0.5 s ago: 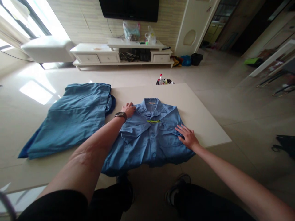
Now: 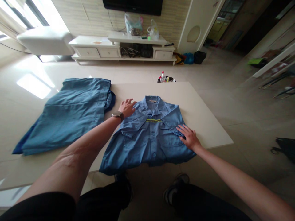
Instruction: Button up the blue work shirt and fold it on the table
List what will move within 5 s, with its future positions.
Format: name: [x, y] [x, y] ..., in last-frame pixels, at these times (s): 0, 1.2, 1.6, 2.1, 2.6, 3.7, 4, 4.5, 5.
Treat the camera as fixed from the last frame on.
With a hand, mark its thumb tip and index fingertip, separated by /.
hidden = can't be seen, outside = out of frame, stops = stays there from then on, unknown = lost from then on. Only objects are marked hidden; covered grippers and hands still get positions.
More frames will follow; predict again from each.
blue work shirt: [151, 135] [153, 126] [155, 124] [159, 147] hidden [151, 132] [153, 139] [163, 126] [199, 122]
left hand: [135, 109]/[137, 104] [138, 115]/[142, 109] [139, 112]/[142, 104] [121, 162]/[118, 162] [75, 198]/[74, 184] [134, 127]/[132, 119] [136, 133]/[134, 123] [148, 125]/[149, 115] [166, 178]/[169, 168]

